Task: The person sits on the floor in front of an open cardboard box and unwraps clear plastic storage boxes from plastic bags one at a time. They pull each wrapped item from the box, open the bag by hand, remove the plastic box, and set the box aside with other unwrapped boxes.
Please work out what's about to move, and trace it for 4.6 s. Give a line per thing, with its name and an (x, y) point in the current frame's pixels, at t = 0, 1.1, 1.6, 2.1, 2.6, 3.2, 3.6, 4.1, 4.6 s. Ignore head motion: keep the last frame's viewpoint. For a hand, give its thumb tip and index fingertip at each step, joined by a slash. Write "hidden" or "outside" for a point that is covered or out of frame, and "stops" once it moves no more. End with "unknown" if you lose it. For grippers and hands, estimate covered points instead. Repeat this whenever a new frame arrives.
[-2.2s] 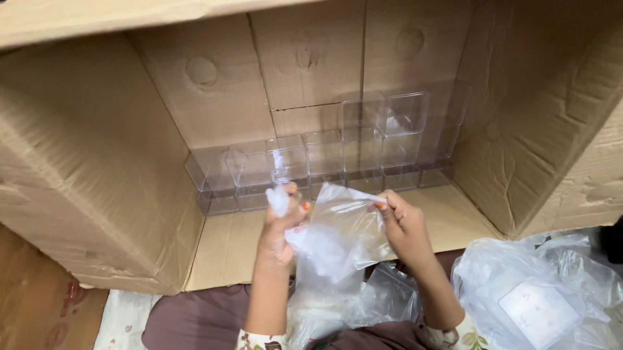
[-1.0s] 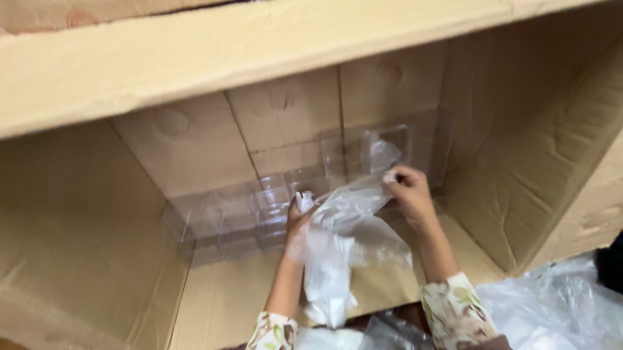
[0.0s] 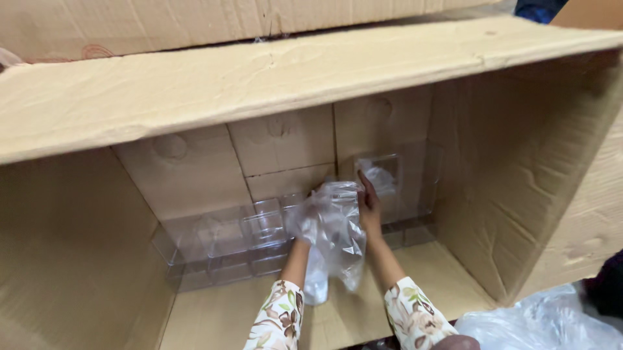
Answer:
bunch of clear plastic bags: (315, 267) (331, 293) (340, 318) (318, 336) (297, 345) (341, 319) (352, 264) (349, 268) (361, 282)
clear plastic box: (378, 175) (378, 175) (378, 175) (378, 175) (378, 175) (378, 175) (377, 174) (365, 187) (385, 226)
clear plastic bag: (338, 231) outside hidden hidden hidden hidden hidden hidden hidden
clear plastic bag: hidden hidden hidden (368, 340) (374, 349) (371, 268) (381, 214) (365, 217) (381, 251)
left hand: (323, 186)/(324, 180) (331, 263)/(319, 226) (334, 291)/(337, 250) (349, 300)/(337, 286) (283, 300)/(287, 268) (328, 240)/(334, 234) (357, 179)/(352, 163) (344, 169)/(343, 162) (368, 206)/(373, 208)
right hand: (359, 188)/(358, 171) (452, 348)/(438, 338) (410, 317)/(423, 295) (403, 291)/(393, 269) (388, 278)/(377, 285) (446, 232)/(431, 228) (402, 170)/(395, 149) (383, 176)/(382, 159) (389, 214)/(381, 205)

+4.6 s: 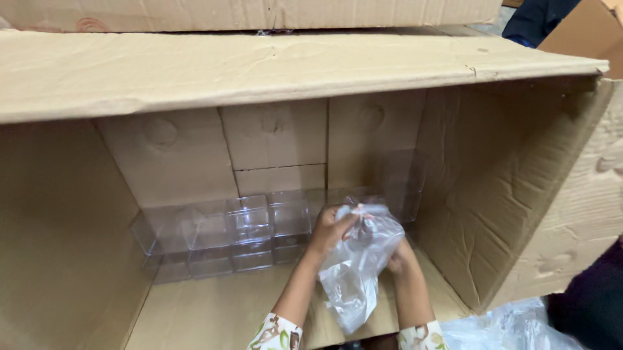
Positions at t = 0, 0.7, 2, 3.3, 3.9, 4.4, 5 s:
bunch of clear plastic bags: (341, 282) (313, 278) (291, 311) (315, 224) (333, 213) (310, 291) outside
clear plastic box: (403, 172) (403, 172) (403, 172) (403, 172) (393, 189) (364, 244) (331, 308)
clear plastic bag: (362, 253) (469, 342) hidden hidden hidden hidden hidden
clear plastic bag: hidden hidden (321, 313) (378, 206) (382, 201) (368, 272) outside
left hand: (353, 208)/(358, 210) (318, 241)/(313, 212) (316, 289)/(315, 279) (366, 178)/(361, 172) (368, 169)/(366, 181) (336, 232)/(339, 239) (287, 286)/(296, 288)
right hand: (373, 218)/(366, 208) outside (348, 322)/(360, 260) (417, 179)/(423, 166) (416, 182)/(415, 173) (408, 240)/(388, 213) (379, 300)/(370, 265)

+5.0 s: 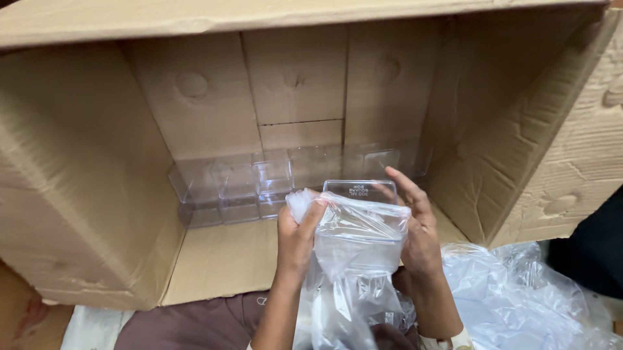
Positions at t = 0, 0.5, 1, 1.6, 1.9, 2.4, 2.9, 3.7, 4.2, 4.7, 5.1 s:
bunch of clear plastic bags: (316, 272) (297, 249) (286, 242) (343, 263) (329, 270) (348, 278) (321, 278) (301, 299) (235, 290) (254, 259) (253, 265)
clear plastic box: (360, 214) (344, 298) (400, 281) hidden hidden hidden hidden hidden hidden hidden hidden
clear plastic box: (192, 181) (192, 181) (192, 181) (192, 181) (192, 181) (192, 181) (192, 181) (192, 181) (192, 181) (201, 180) (205, 211)
clear plastic bag: (358, 253) (340, 283) (409, 267) hidden hidden hidden hidden hidden hidden hidden hidden
clear plastic bag: hidden hidden hidden hidden hidden hidden (353, 241) (368, 239) (317, 221) (204, 195) (204, 221)
left hand: (321, 200)/(328, 204) (320, 207)/(329, 204) (297, 211)/(284, 187) (317, 230)/(330, 187) (318, 238)/(310, 202) (332, 240)/(331, 224) (317, 228)/(305, 217) (294, 240)/(284, 219) (210, 240)/(216, 229) (206, 197)/(212, 203) (210, 209)/(208, 203)
right hand: (400, 209)/(392, 184) (358, 231)/(347, 228) (450, 263)/(435, 255) (434, 249)/(440, 221) (327, 228)/(328, 216) (348, 224)/(345, 206) (380, 242)/(374, 202) (330, 241)/(327, 243) (304, 193)/(297, 193) (210, 165)/(211, 158) (220, 183)/(207, 178)

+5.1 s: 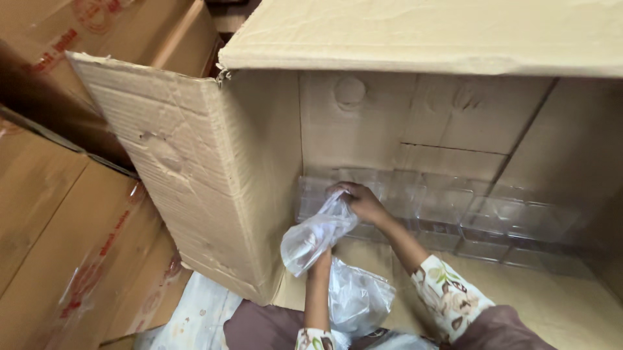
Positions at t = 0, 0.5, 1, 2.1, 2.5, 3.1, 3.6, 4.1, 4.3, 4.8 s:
bunch of clear plastic bags: (358, 297) outside outside outside outside outside outside outside outside (375, 285)
clear plastic box: (319, 224) (400, 305) outside hidden hidden hidden hidden hidden hidden hidden
clear plastic bag: (316, 233) (422, 264) outside hidden hidden hidden hidden hidden hidden hidden
clear plastic bag: hidden hidden hidden hidden hidden outside outside (548, 338) (575, 314) (395, 243)
left hand: (324, 223)/(322, 213) (378, 330)/(362, 304) (388, 313)/(391, 291) (451, 317)/(452, 267) (475, 349)/(467, 301) outside/(462, 337) (470, 315)/(470, 295) (459, 290)/(474, 285) (436, 286)/(440, 277) (352, 211)/(346, 201)
right hand: (339, 197)/(328, 189) (425, 260)/(403, 243) (441, 308)/(427, 291) outside (498, 335)/(498, 294) outside/(510, 315) (484, 318)/(470, 295) (569, 265)/(565, 279) (585, 269)/(581, 275) (412, 185)/(403, 172)

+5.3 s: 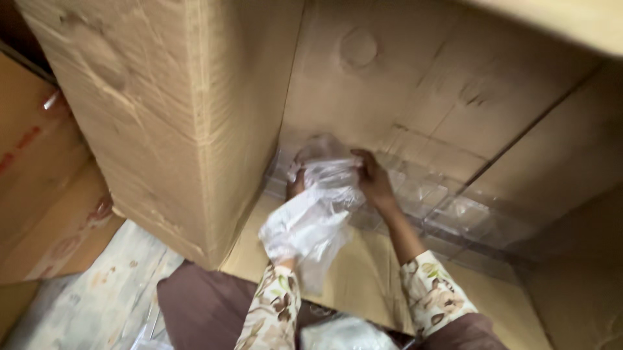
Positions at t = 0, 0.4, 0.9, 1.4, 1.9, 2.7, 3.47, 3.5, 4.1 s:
bunch of clear plastic bags: (316, 248) (334, 251) (317, 300) (403, 315) (414, 326) (396, 345) (348, 258) (348, 255) (351, 249)
clear plastic box: (326, 165) (360, 216) outside hidden hidden hidden hidden hidden hidden
clear plastic box: (374, 179) (374, 179) (374, 179) (374, 179) (374, 179) (374, 179) (374, 179) (374, 179) (354, 175)
clear plastic bag: (313, 204) (354, 256) (394, 337) outside hidden hidden hidden hidden hidden
clear plastic bag: hidden hidden hidden hidden hidden outside (402, 259) (393, 249) (357, 211)
left hand: (322, 169)/(317, 157) (343, 193)/(341, 181) (410, 249)/(401, 244) (418, 282)/(418, 236) (455, 320)/(452, 282) (422, 332)/(422, 285) (347, 217)/(347, 206) (348, 215)/(346, 202) (338, 165)/(334, 157)
right hand: (354, 170)/(352, 154) (367, 193)/(348, 196) (442, 288)/(430, 282) outside outside (470, 305)/(464, 296) (424, 219)/(422, 208) (417, 211)/(416, 201) (382, 179)/(379, 165)

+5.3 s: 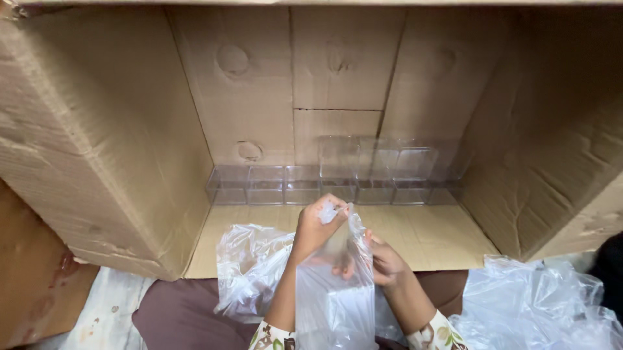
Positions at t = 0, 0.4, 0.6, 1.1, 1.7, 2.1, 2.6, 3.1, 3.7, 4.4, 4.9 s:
bunch of clear plastic bags: (255, 267) (315, 258) (320, 255) (367, 283) (352, 308) (337, 270) (320, 260) (329, 236) (329, 242) (326, 274) (340, 243)
clear plastic box: (341, 306) (407, 296) hidden hidden hidden hidden hidden hidden hidden hidden hidden
clear plastic box: (339, 157) (339, 157) (339, 157) (339, 157) (339, 157) (339, 157) (339, 157) (337, 159) (349, 199) (375, 297) hidden
clear plastic bag: (338, 287) (411, 280) (523, 315) hidden hidden hidden hidden hidden hidden hidden hidden
clear plastic bag: hidden hidden hidden hidden (378, 262) (358, 262) (363, 235) (339, 167) (340, 206) (370, 294) (512, 328)
left hand: (345, 211)/(343, 208) (331, 210)/(320, 185) (333, 216)/(328, 182) (370, 236)/(383, 210) (364, 258)/(354, 236) (351, 250)/(345, 228) (323, 214)/(329, 203) (335, 162)/(329, 149) (316, 181)/(313, 174) (356, 243)/(361, 237) (349, 229)/(345, 206)
right hand: (366, 243)/(352, 254) (441, 264)/(437, 280) (516, 296)/(516, 302) (389, 250)/(394, 214) (398, 266)/(401, 235) (377, 241)/(368, 237) (415, 200)/(410, 195) (352, 141)/(348, 134) (345, 185)/(337, 177) (388, 252)/(376, 244) (541, 310)/(534, 287)

